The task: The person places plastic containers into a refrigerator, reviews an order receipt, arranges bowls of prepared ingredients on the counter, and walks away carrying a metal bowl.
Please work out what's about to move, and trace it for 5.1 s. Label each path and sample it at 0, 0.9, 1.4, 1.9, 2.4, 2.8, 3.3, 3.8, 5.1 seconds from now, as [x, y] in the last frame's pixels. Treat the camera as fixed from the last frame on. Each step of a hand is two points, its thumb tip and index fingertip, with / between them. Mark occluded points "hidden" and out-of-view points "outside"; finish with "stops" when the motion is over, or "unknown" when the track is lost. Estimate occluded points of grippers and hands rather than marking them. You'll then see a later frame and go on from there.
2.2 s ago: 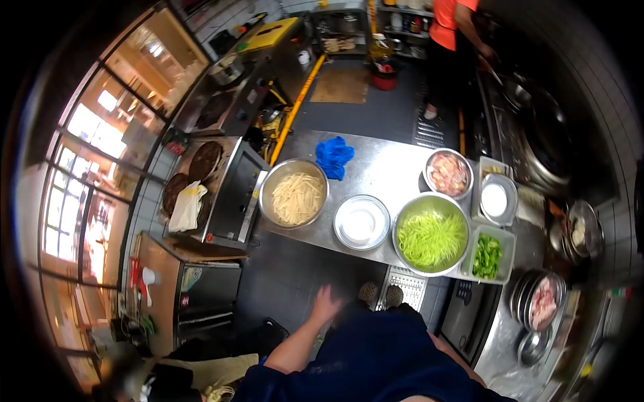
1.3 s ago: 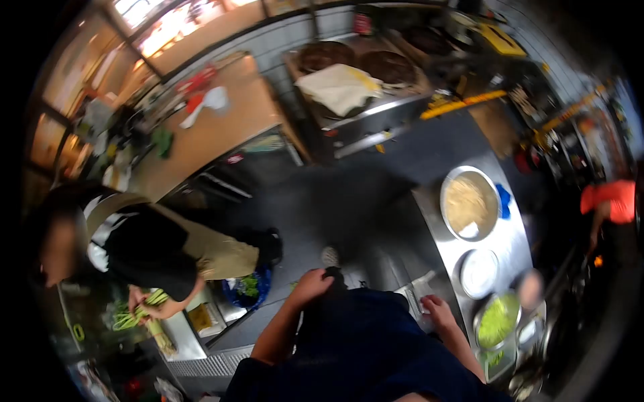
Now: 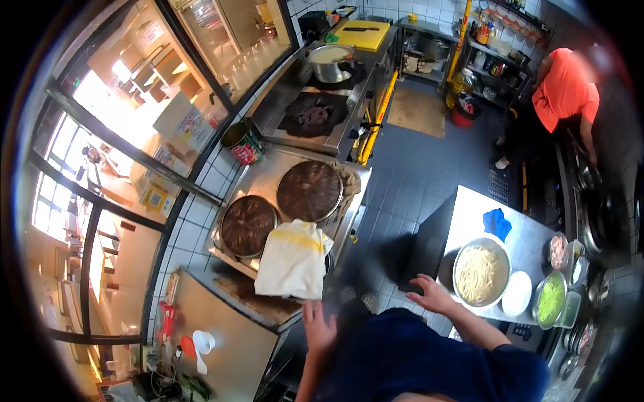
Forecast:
ladle with wooden handle: hidden [341, 61] [341, 61] [340, 49] [331, 40] [347, 32] [356, 28] [354, 26] [357, 23]
left hand: [332, 317]/[318, 303] [300, 207]/[288, 202] [372, 72]/[362, 64] [353, 41]/[351, 38] [336, 29]/[332, 29] [358, 25]/[353, 27] [366, 24]/[361, 26] [367, 28]/[359, 30] [370, 36]/[364, 37]
right hand: [407, 297]/[411, 283] [378, 182]/[376, 177] [447, 109]/[450, 106] [430, 88]/[431, 85] [417, 57]/[416, 56] [404, 41]/[400, 40] [342, 2]/[339, 1] [312, 9]/[305, 8] outside

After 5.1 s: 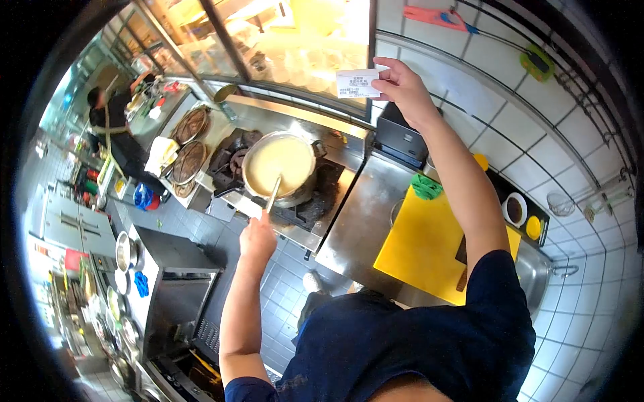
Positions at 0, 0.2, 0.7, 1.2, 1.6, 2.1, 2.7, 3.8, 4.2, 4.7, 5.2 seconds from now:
ladle with wooden handle: [273, 197] [257, 210] [180, 246] hidden hidden hidden hidden hidden hidden hidden hidden
white paper order receipt: [358, 83] [293, 86] [117, 172] [99, 196] [104, 176] [102, 200] [92, 205] [77, 236] [73, 255] [68, 282] [69, 305]
left hand: [268, 229]/[263, 213] [266, 236]/[252, 220] [183, 298]/[174, 290] [163, 294]/[158, 291] [153, 266]/[151, 267] [148, 267]/[147, 273] [103, 236]/[101, 241] [95, 242]/[96, 247] [92, 256]/[93, 261] [88, 269]/[89, 273] [81, 301]/[81, 304]
right hand: [374, 83]/[373, 65] [305, 80]/[304, 60] [111, 173]/[110, 158] [93, 196]/[92, 187] [100, 173]/[99, 167] [98, 196]/[96, 195] [88, 200]/[87, 201] [73, 231]/[73, 233] [71, 251]/[71, 253] [65, 278]/[65, 280] [66, 301]/[67, 303]

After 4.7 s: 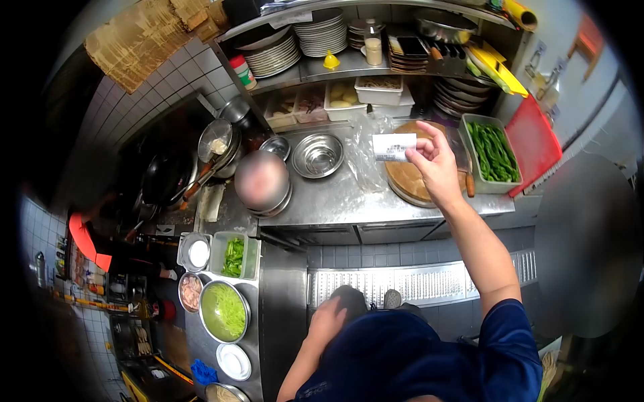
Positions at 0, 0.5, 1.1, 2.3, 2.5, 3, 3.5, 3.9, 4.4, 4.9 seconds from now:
white paper order receipt: [394, 147] [339, 74] [301, 38] hidden hidden hidden hidden hidden hidden hidden
clear plastic bag: [364, 159] [364, 159] [364, 159] [364, 159] [364, 159] [364, 150] [377, 123] [421, 112] [415, 119] [373, 125]
left hand: [344, 309]/[338, 297] [298, 185]/[295, 174] [276, 26]/[277, 25] [220, 72]/[217, 69] [208, 108]/[204, 106] [270, 178]/[269, 174] [313, 199]/[311, 193] [300, 201]/[293, 195] [262, 223]/[256, 222] [238, 237]/[232, 232]
right hand: [408, 150]/[411, 131] [349, 76]/[347, 74] [307, 37]/[308, 39] [251, 32]/[262, 30] [276, 86]/[281, 81] [362, 158]/[358, 146] [388, 127]/[384, 118] [434, 104]/[453, 99] [404, 146]/[404, 131] [355, 143]/[361, 132]

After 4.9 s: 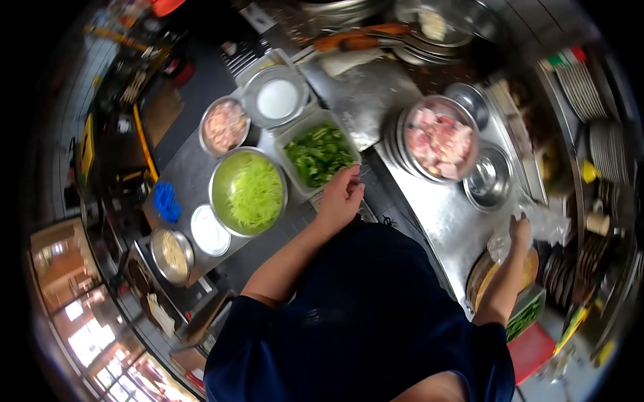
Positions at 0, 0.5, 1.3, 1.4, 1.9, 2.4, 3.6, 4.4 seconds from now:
metal bowl of raw meat slices: [440, 139] [440, 139] [439, 136] [439, 135] [430, 136] [412, 141] [425, 153] [433, 150]
pair of dark chopsticks: [532, 137] [532, 137] [532, 137] [532, 137] [532, 137] [536, 141] [548, 149] [539, 140]
left hand: [362, 186]/[359, 167] [306, 166]/[304, 155] [427, 156]/[418, 147] [427, 153]/[417, 147] [411, 161]/[409, 149] [404, 182]/[396, 153] [416, 192]/[404, 162] [422, 188]/[417, 162]
right hand: [512, 215]/[523, 213] [498, 161]/[491, 164] [477, 140]/[470, 151] [479, 140]/[471, 151] [531, 172]/[538, 163] [540, 145]/[541, 141] [553, 150]/[551, 149] [542, 136]/[539, 139]

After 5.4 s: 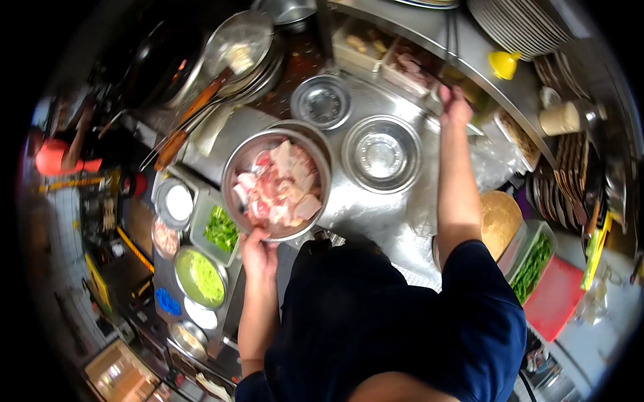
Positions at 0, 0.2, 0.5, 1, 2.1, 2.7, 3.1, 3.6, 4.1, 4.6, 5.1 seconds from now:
metal bowl of raw meat slices: [276, 184] [276, 181] [279, 179] [270, 191] [249, 224] [259, 232] [260, 235] [265, 233] [252, 235] [245, 239] [263, 245]
pair of dark chopsticks: [441, 82] [438, 86] [369, 128] [331, 150] [406, 124] [425, 100] [405, 96] [422, 97] [410, 104] [396, 113] [380, 124]
slice of raw meat: [408, 63] [402, 62] [300, 133] hidden hidden hidden hidden hidden hidden hidden hidden
left hand: [266, 231]/[256, 212] [267, 226]/[257, 208] [269, 221]/[261, 202] [267, 235]/[260, 224] [246, 268]/[237, 246] [263, 272]/[253, 261] [266, 273]/[258, 266] [264, 278]/[253, 254] [259, 283]/[247, 260] [253, 285]/[241, 263] [268, 282]/[255, 267]
right hand: [455, 86]/[455, 85] [457, 93]/[455, 90] [390, 122]/[382, 116] [377, 136]/[369, 125] [417, 114]/[418, 106] [435, 90]/[437, 84] [423, 82]/[422, 74] [424, 91]/[423, 83] [399, 81]/[394, 63] [314, 141]/[329, 133] [281, 255]/[254, 243]

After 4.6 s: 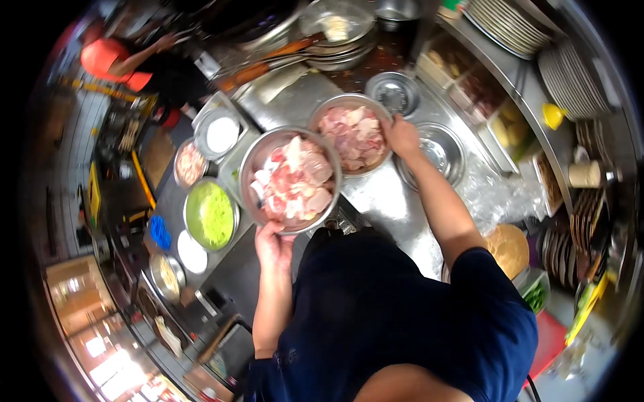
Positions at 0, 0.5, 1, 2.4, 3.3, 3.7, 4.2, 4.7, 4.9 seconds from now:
metal bowl of raw meat slices: [290, 180] [311, 187] [319, 190] [317, 189] [340, 183] [297, 192] [268, 208] [254, 212] [234, 207]
empty shallow metal bowl: [192, 251] [192, 251] [192, 251] [192, 251] [192, 251] [191, 251] [177, 259] [199, 231] [186, 236]
left hand: [279, 226]/[274, 203] [299, 226]/[292, 207] [302, 227]/[297, 208] [294, 219]/[291, 199] [217, 274]/[216, 274] [202, 265]/[201, 262] [185, 279]/[184, 275] [199, 249]/[199, 246] [184, 252]/[177, 250]
right hand: [382, 121]/[395, 121] [327, 202]/[308, 179] [314, 187]/[305, 163] [370, 177]/[370, 179] [380, 200]/[375, 191] [323, 219]/[320, 202] [288, 235]/[285, 221] [273, 237]/[271, 225] [254, 226]/[250, 218]

